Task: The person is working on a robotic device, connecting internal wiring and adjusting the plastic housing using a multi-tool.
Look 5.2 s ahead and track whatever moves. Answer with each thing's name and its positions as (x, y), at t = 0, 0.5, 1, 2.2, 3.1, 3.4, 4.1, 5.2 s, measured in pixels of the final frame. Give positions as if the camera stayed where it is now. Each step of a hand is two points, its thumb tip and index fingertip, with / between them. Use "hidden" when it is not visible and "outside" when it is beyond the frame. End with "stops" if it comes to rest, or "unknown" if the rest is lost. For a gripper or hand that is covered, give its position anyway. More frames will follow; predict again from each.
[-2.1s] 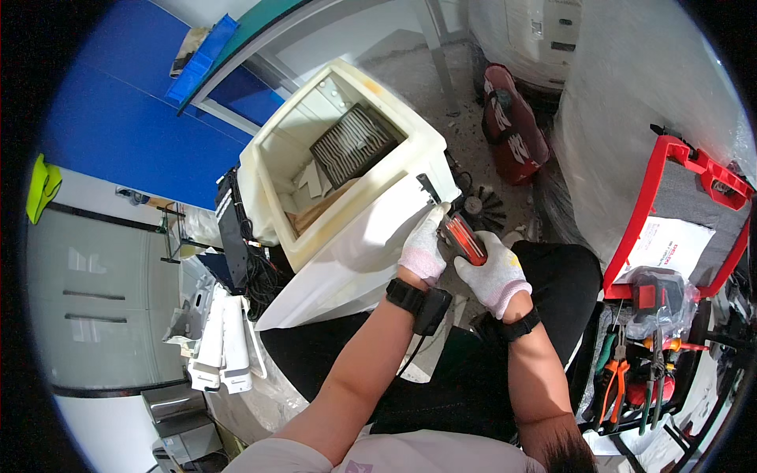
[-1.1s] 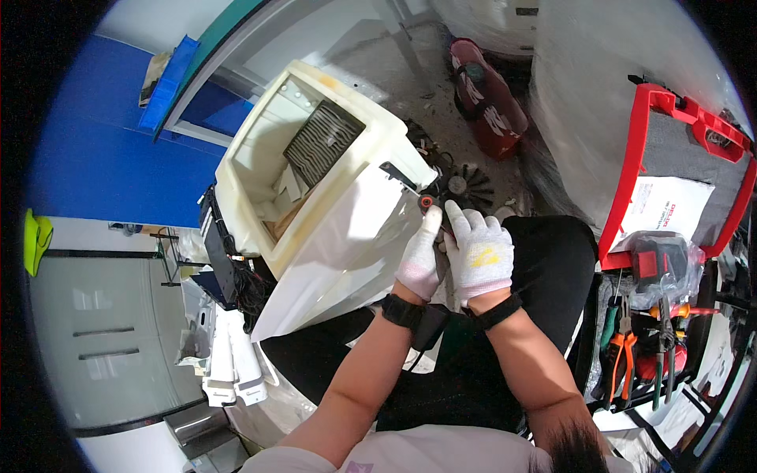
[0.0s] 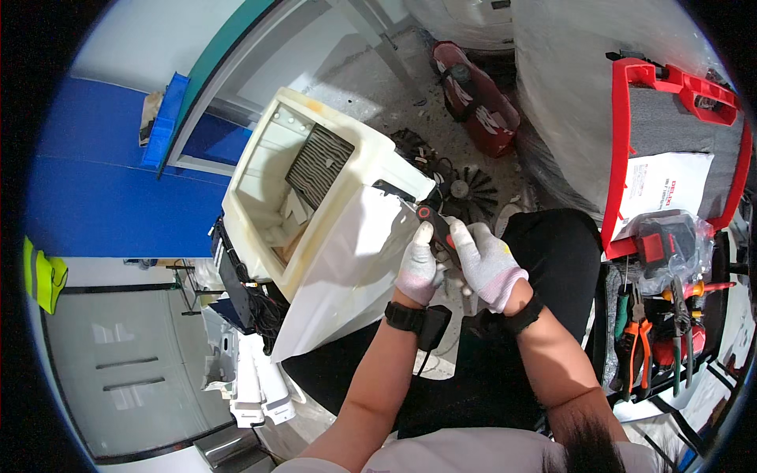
left hand: (423, 220)/(451, 223) (418, 221)/(446, 219) (411, 222)/(445, 220) (430, 220)/(453, 225) (403, 213)/(427, 208) (395, 200)/(409, 193) stops
right hand: (454, 232)/(463, 238) (445, 255)/(451, 223) (449, 237)/(453, 237) (450, 245)/(466, 225) (450, 245)/(466, 230) (457, 247)/(466, 220) (456, 252)/(449, 220) (439, 260)/(462, 215)

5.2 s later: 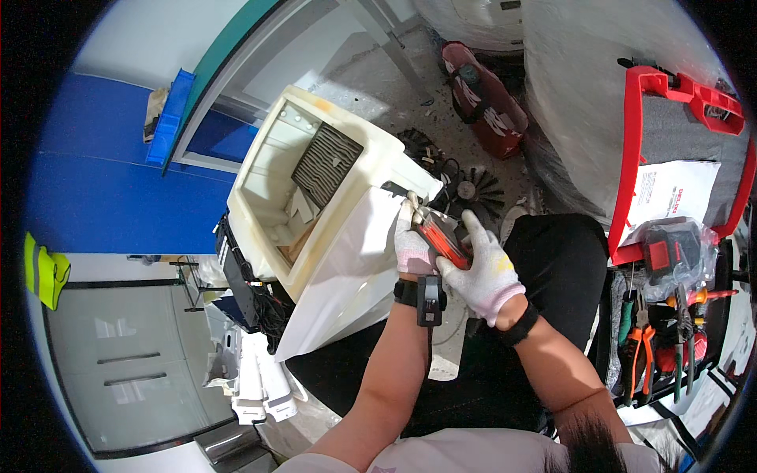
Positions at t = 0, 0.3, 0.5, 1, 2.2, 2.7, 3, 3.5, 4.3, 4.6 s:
left hand: (408, 201)/(414, 199) (403, 203)/(411, 198) (404, 201)/(411, 199) (406, 204)/(423, 203) (402, 202)/(419, 199) (403, 203)/(419, 198) (401, 203)/(413, 195) (404, 203)/(418, 197) (421, 221)/(436, 215) (419, 215)/(436, 216)

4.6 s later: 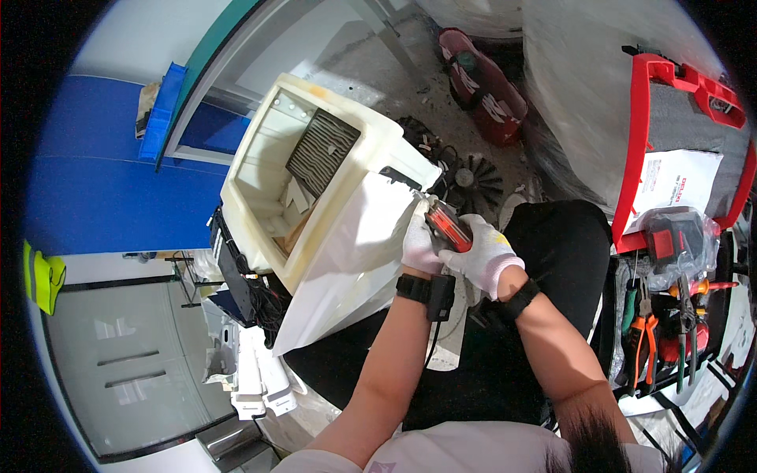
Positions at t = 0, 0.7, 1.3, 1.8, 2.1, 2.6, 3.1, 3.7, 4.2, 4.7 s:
red and black folding multi-tool: (450, 227) (449, 226) (449, 226) (449, 227) (449, 227) (447, 221) (448, 222) (452, 217) (459, 224) (456, 213)
left hand: (417, 203)/(434, 204) (420, 201)/(435, 201) (421, 200)/(434, 200) (420, 200)/(434, 200) (422, 201)/(434, 199) (417, 199)/(432, 196) (419, 199)/(431, 197) (445, 204)/(463, 209) (438, 206)/(465, 212) (436, 202)/(461, 208)
right hand: (447, 252)/(464, 224) (450, 249)/(462, 228) (449, 248)/(466, 229) (447, 249)/(466, 229) (448, 249)/(462, 230) (447, 244)/(458, 216) (446, 247)/(456, 229) (467, 231)/(463, 202) (467, 201)/(502, 197) (445, 216)/(460, 212)

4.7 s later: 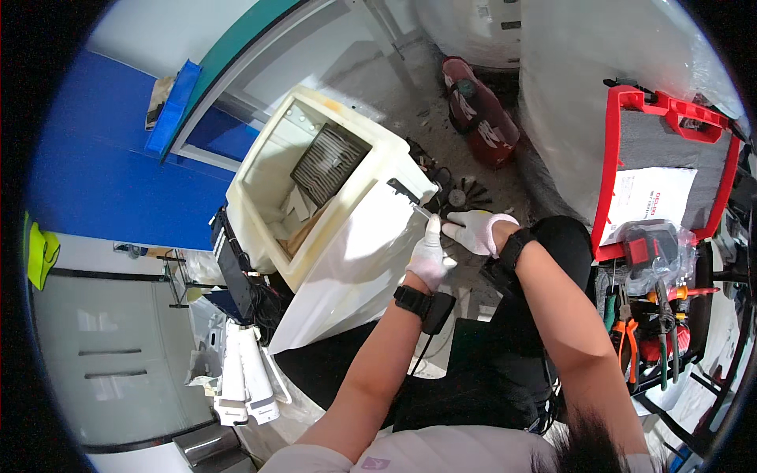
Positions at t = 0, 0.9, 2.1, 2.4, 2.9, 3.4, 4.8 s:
left hand: (432, 216)/(455, 224) (432, 222)/(449, 241) (437, 219)/(455, 236) (432, 223)/(457, 234) (450, 245)/(448, 230) (432, 218)/(457, 234) (431, 221)/(456, 229)
right hand: (440, 228)/(454, 227) (455, 242)/(465, 227) (451, 242)/(471, 235) (446, 249)/(469, 229) (446, 246)/(468, 230) (451, 246)/(465, 222) (444, 253)/(470, 250)

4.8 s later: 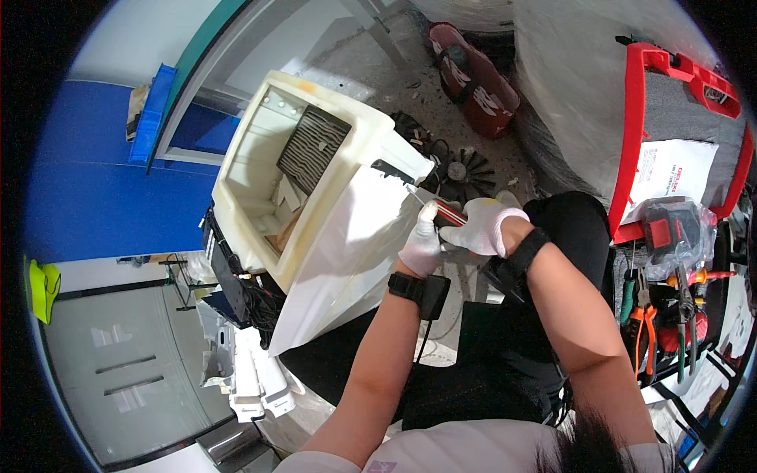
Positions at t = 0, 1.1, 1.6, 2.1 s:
left hand: (428, 201)/(457, 207) (421, 198)/(451, 205) (444, 206)/(449, 207) (438, 201)/(457, 207)
right hand: (445, 238)/(473, 231) (439, 230)/(469, 225) (462, 219)/(466, 204) (444, 228)/(472, 231)

